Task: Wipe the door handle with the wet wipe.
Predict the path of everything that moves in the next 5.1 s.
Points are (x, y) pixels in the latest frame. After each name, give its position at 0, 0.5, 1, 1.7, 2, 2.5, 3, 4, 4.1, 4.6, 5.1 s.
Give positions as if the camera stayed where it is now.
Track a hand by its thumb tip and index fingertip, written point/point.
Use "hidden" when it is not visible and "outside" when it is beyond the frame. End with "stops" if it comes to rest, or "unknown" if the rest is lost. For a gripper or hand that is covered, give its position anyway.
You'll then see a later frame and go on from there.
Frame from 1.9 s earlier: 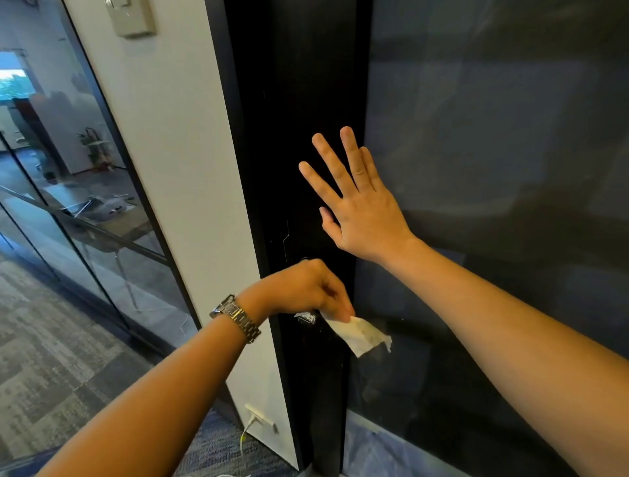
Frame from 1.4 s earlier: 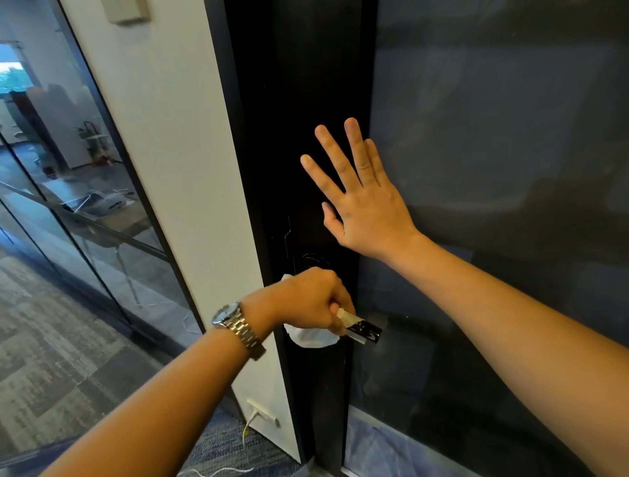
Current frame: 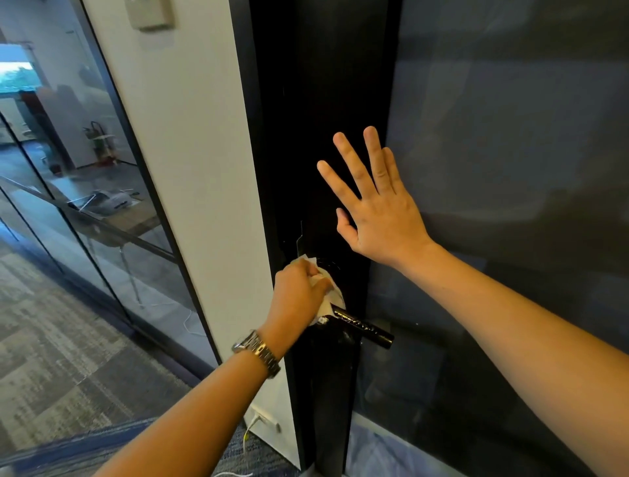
white wet wipe: (329, 295) (327, 287) (331, 282) (325, 295) (325, 290) (330, 291) (330, 295) (330, 276) (327, 279) (325, 282) (334, 284)
left hand: (325, 270)/(319, 268) (321, 264)/(320, 259) (331, 265)/(338, 249) (332, 277)/(312, 257) (332, 280)/(311, 258) (343, 270)/(315, 260) (340, 270)/(315, 265) (333, 268)/(337, 252) (325, 272)/(321, 263) (323, 274)/(322, 259) (346, 285)/(347, 267)

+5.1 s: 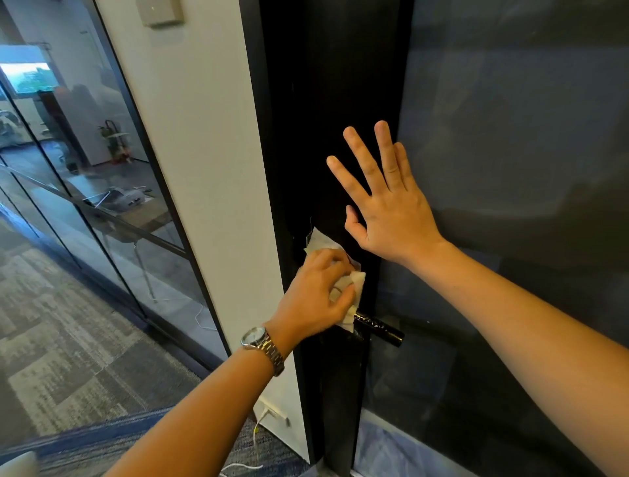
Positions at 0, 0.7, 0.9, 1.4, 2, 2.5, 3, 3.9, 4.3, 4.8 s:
white wet wipe: (344, 280) (346, 291) (340, 295) (340, 303) (337, 294) (333, 290) (331, 281) (336, 306) (339, 290) (340, 340)
left hand: (356, 282)/(357, 263) (351, 270)/(356, 255) (344, 270)/(322, 257) (344, 271)/(329, 268) (327, 263)/(326, 269) (314, 249)/(317, 247) (325, 244)/(322, 239) (329, 279)/(325, 271) (345, 308)/(355, 292) (392, 313)/(366, 327)

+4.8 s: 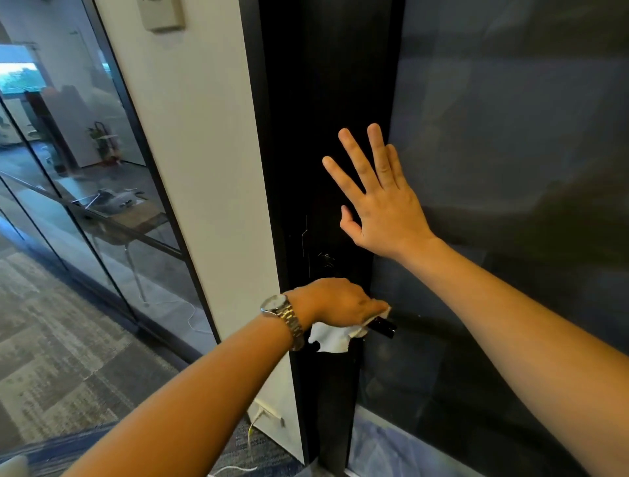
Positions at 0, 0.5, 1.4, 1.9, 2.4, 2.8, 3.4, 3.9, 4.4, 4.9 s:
white wet wipe: (335, 333) (378, 315) (328, 264) (319, 291) (348, 299) (379, 320) (318, 306) (308, 307) (321, 303) (324, 304)
left hand: (385, 306)/(360, 321) (378, 321)/(374, 318) (329, 246)/(328, 238) (312, 261)/(317, 280) (336, 291)/(361, 287) (373, 302)/(403, 304) (309, 272)/(314, 271) (289, 291)/(297, 286) (315, 311)/(327, 301) (338, 322)/(349, 316)
right hand: (344, 200)/(330, 150) (344, 201)/(329, 149) (343, 201)/(329, 150) (340, 199)/(330, 148) (338, 197)/(328, 150) (342, 199)/(329, 154) (340, 286)/(337, 257) (346, 287)/(355, 319) (348, 287)/(355, 326) (349, 288)/(355, 321)

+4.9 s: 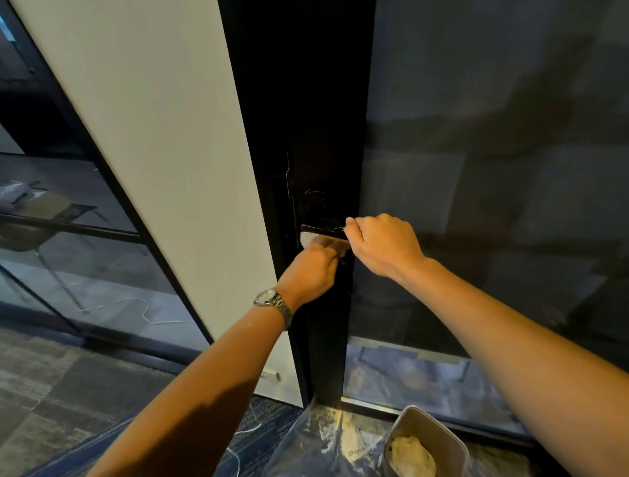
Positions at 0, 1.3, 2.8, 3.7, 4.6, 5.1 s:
white wet wipe: (319, 241) (314, 236) (327, 238) (320, 268) (316, 237) (315, 241)
left hand: (337, 253)/(344, 248) (334, 248)/(337, 240) (347, 271)/(345, 260) (297, 247)/(311, 247) (319, 244)/(327, 239) (310, 242)/(316, 232)

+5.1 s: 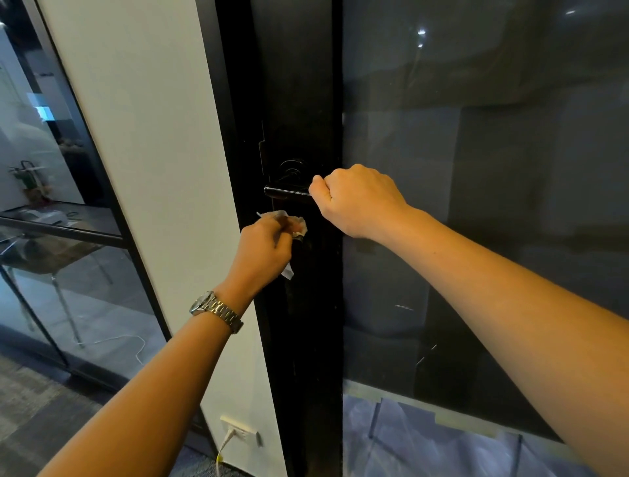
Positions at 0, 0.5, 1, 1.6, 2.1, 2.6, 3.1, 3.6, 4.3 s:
white wet wipe: (292, 228) (295, 221) (299, 239) (278, 287) (297, 264) (298, 220) (298, 281) (299, 268) (297, 235)
left hand: (284, 226)/(294, 219) (296, 227)/(305, 222) (295, 233)/(302, 227) (279, 252)/(278, 257) (296, 224)/(298, 221) (308, 236)/(315, 232) (302, 228)/(297, 216) (301, 221)/(300, 220) (294, 228)/(300, 225)

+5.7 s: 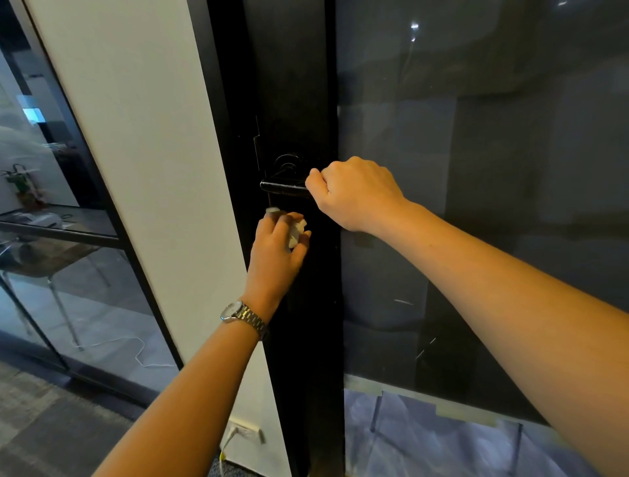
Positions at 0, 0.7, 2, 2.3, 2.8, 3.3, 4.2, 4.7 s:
white wet wipe: (294, 230) (295, 268) (297, 215) (305, 221) (317, 248) (307, 250) (290, 224) (295, 255)
left hand: (305, 230)/(296, 212) (275, 233)/(286, 248) (290, 226)/(299, 202) (306, 223)/(302, 198) (297, 279)/(314, 263) (313, 277)/(306, 248) (305, 224)/(292, 212) (284, 216)/(286, 223)

